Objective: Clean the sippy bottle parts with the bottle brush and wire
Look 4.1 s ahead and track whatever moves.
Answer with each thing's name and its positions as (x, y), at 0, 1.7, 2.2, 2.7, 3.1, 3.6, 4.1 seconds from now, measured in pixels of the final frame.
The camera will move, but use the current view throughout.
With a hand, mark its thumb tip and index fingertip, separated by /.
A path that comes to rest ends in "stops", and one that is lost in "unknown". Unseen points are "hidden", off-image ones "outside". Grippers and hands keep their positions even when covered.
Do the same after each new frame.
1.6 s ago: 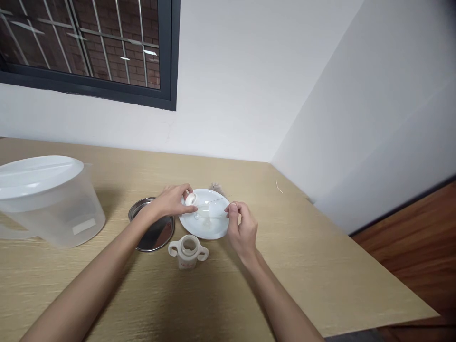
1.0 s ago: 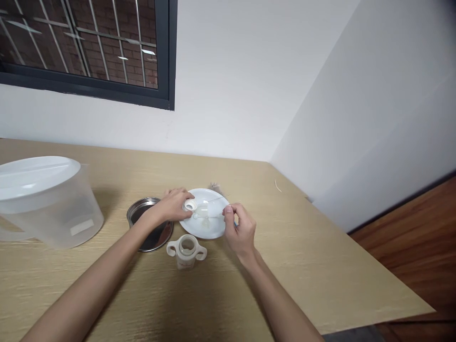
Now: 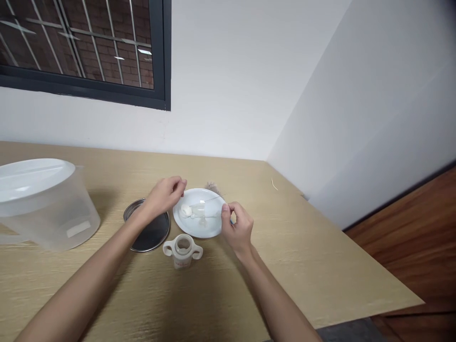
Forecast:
translucent pitcher with white lid: (46, 204) (46, 204) (46, 204) (59, 222) (124, 237) (150, 229) (159, 233)
left hand: (187, 181)/(182, 195) outside outside outside (125, 199)/(85, 219) (169, 201)/(138, 212) (189, 203)/(155, 212)
right hand: (226, 208)/(224, 215) (246, 198)/(246, 210) (248, 200)/(245, 212) (252, 198)/(246, 208) (257, 196)/(251, 204) (258, 195)/(249, 202) (257, 195)/(248, 201)

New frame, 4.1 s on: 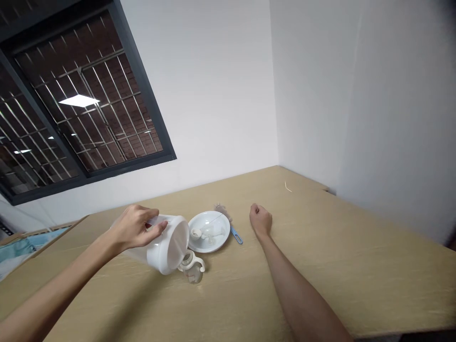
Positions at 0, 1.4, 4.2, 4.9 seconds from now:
translucent pitcher with white lid: (155, 243) (155, 244) hidden (183, 221)
left hand: (163, 222)/(147, 230) (164, 221)/(155, 225) unknown

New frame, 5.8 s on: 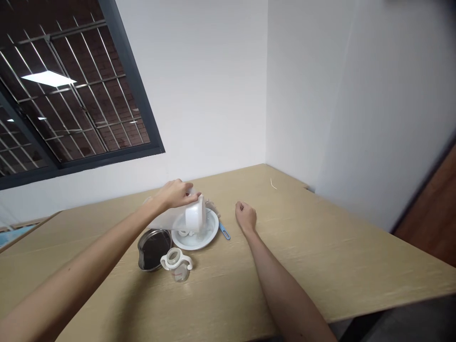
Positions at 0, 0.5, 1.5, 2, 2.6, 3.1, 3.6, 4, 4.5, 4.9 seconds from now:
translucent pitcher with white lid: (178, 215) (164, 217) (177, 216) (163, 210) (172, 205) (174, 212) (166, 213) (180, 205) (176, 216) (177, 207)
left hand: (198, 194)/(187, 197) (187, 196)/(174, 200) (193, 194)/(183, 198) (182, 192)/(171, 196) (189, 188)/(178, 190) (188, 190)/(178, 195) (184, 194)/(174, 197) (191, 189)/(182, 191) (191, 196)/(182, 198) (192, 194)/(184, 194)
right hand: (240, 203)/(237, 211) (240, 203)/(237, 210) (240, 203)/(237, 210) (240, 203)/(237, 210) (239, 202)/(238, 208) (238, 204)/(239, 204) (240, 203)/(241, 203) (241, 203)/(243, 202) (240, 202)/(241, 203) (239, 203)/(237, 208)

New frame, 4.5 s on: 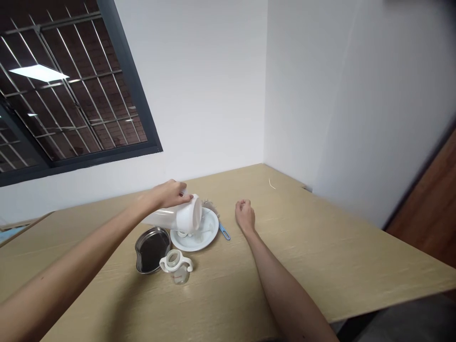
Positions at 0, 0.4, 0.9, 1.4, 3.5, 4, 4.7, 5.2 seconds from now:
translucent pitcher with white lid: (175, 216) (176, 207) (179, 217) (160, 216) (89, 251) stops
bottle brush with blue handle: (217, 219) (217, 219) (217, 219) (217, 219) (217, 219) (215, 214) (222, 211) (228, 200)
left hand: (191, 196)/(182, 197) (193, 194)/(183, 194) (196, 198)/(185, 198) (182, 194)/(170, 197) unknown
right hand: (240, 202)/(240, 202) (239, 203)/(237, 208) (241, 201)/(239, 204) (234, 203)/(237, 206) (222, 223)/(222, 218) (219, 230)/(218, 224) (224, 213)/(227, 219) (229, 205)/(230, 210)

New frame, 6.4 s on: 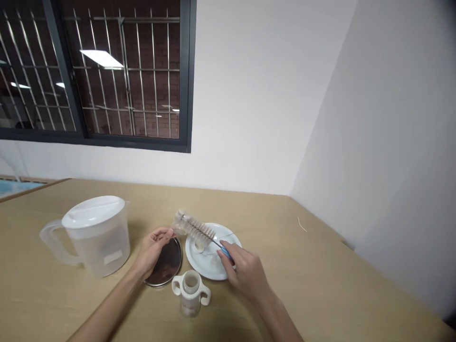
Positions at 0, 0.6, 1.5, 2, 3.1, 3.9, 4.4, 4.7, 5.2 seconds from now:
clear plastic bottle cap: (176, 231) (176, 228) (179, 231) (176, 232) (159, 267) (171, 234) (174, 233) (175, 230) (173, 226)
left hand: (172, 230)/(174, 230) (170, 231)/(170, 233) (173, 236)/(173, 228) (175, 241)/(172, 228) (159, 270)/(168, 247) (172, 240)/(170, 225) (174, 242)/(171, 227) (172, 239)/(170, 225) (162, 225)/(170, 232)
right hand: (224, 252)/(220, 241) (221, 252)/(220, 242) (219, 255)/(217, 244) (217, 256)/(216, 245) (222, 248)/(223, 242) (215, 257)/(214, 248) (217, 255)/(216, 246) (219, 254)/(218, 245) (215, 258)/(213, 247)

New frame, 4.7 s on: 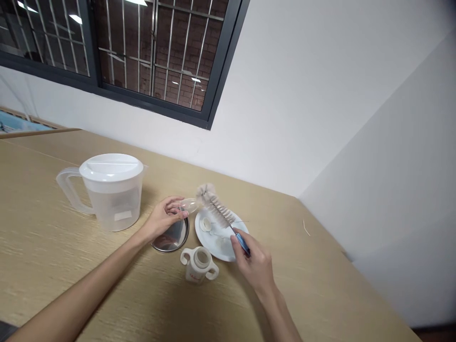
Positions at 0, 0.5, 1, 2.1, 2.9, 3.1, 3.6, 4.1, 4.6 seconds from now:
bottle brush with blue handle: (226, 219) (219, 224) (218, 224) (226, 219) (224, 222) (222, 224) stops
left hand: (188, 214)/(184, 200) (179, 198)/(186, 206) (179, 198)/(186, 205) (187, 213)/(182, 198) (190, 216)/(182, 198) (190, 216)/(182, 198) (189, 215)/(181, 196) (189, 218)/(179, 196) (188, 219)/(180, 195)

